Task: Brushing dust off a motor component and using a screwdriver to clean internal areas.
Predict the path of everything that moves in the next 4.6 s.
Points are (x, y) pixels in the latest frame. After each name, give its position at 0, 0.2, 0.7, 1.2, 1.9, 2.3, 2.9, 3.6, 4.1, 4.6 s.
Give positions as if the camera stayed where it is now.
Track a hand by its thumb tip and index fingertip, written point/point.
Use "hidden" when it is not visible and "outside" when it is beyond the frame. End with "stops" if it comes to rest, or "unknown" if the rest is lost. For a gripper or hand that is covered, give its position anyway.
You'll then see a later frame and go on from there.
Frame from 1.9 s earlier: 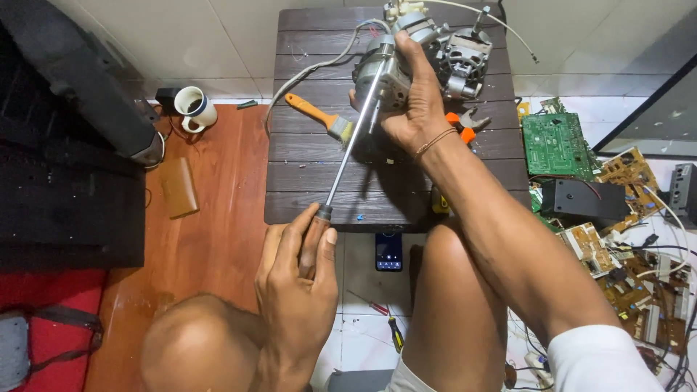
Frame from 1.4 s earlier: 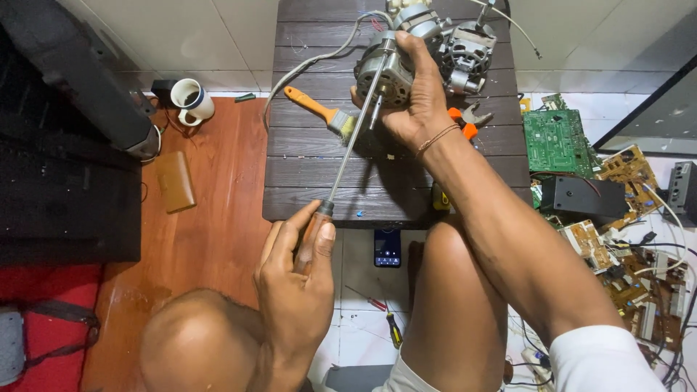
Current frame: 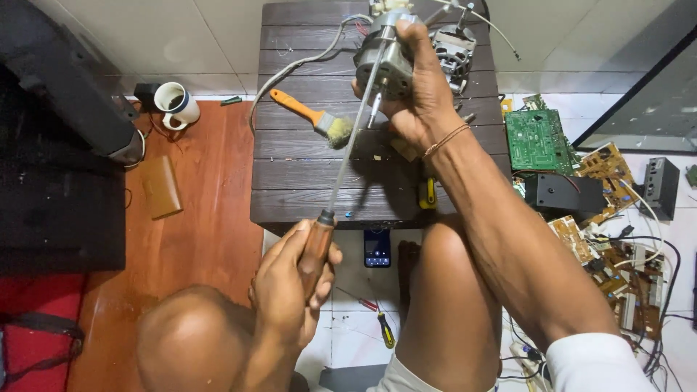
round silver fan motor with shaft and cable: (388, 54) (399, 53) (397, 55) (396, 57) (406, 61) (407, 57) stops
long screwdriver with brown handle: (342, 172) (348, 176) (349, 168) (349, 171) (354, 165) (357, 165) (356, 165) (354, 178) (328, 166) (332, 174)
left hand: (299, 227)/(328, 220) (327, 239)/(326, 227) (325, 250)/(313, 220) (309, 245)/(324, 217) (334, 248)/(310, 198) (342, 248)/(322, 229) (333, 243)/(323, 227) (333, 234)/(341, 240) (305, 240)/(321, 238) (312, 234)/(315, 232)
right hand: (407, 27)/(384, 27) (424, 23)/(399, 19) (417, 28)/(393, 27) (408, 33)/(393, 32) (423, 36)/(404, 37) (427, 32)/(405, 28) (426, 28)/(400, 25) (422, 30)/(395, 26) (434, 24)/(401, 21) (437, 23)/(395, 21)

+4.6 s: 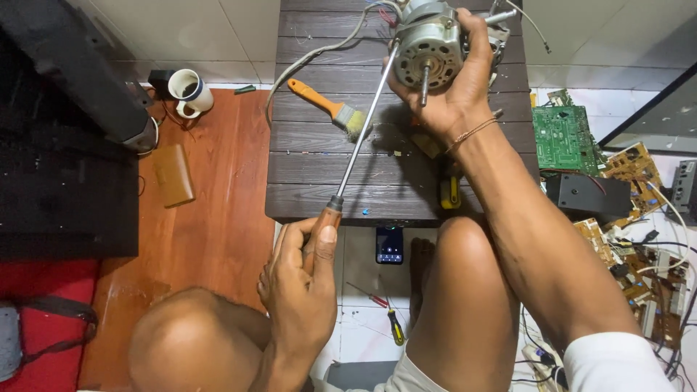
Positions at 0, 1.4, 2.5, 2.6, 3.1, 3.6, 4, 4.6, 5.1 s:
left hand: (327, 231)/(328, 229) (327, 231)/(327, 229) (345, 243)/(325, 226) (341, 239)/(328, 214) (337, 239)/(337, 208) (335, 234)/(326, 212) (331, 241)/(313, 215) (299, 226)/(305, 201) (295, 220)/(319, 207)
right hand: (465, 14)/(417, 12) (458, 15)/(413, 10) (471, 10)/(411, 9) (473, 9)/(416, 10) (479, 8)/(409, 8) (482, 12)/(413, 6) (473, 12)/(411, 9) stops

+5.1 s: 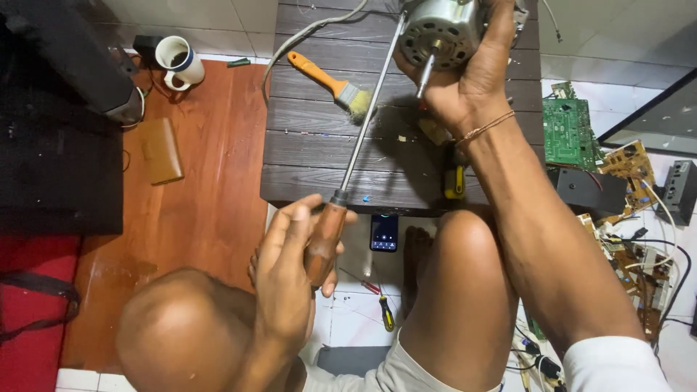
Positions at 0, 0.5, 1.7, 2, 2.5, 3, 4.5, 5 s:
left hand: (295, 211)/(320, 197) (330, 229)/(324, 207) (338, 230)/(323, 206) (339, 228)/(323, 205) (336, 228)/(322, 205) (341, 229)/(317, 199) (342, 219)/(326, 197) (317, 212)/(339, 193)

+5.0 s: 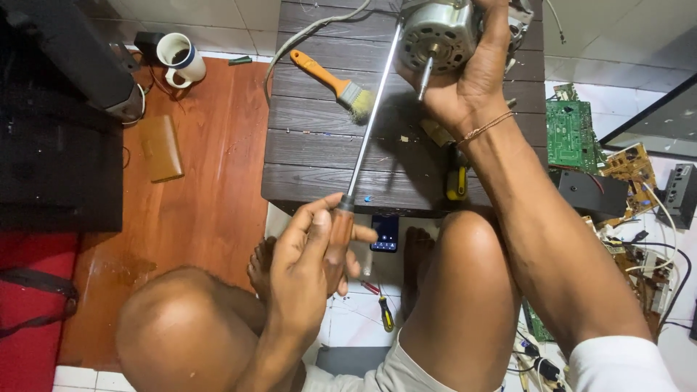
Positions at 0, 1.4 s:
round silver fan motor with shaft and cable: (438, 28) (456, 23)
long screwdriver with brown handle: (359, 161) (375, 183)
left hand: (319, 213)/(341, 194) (362, 245)/(347, 218)

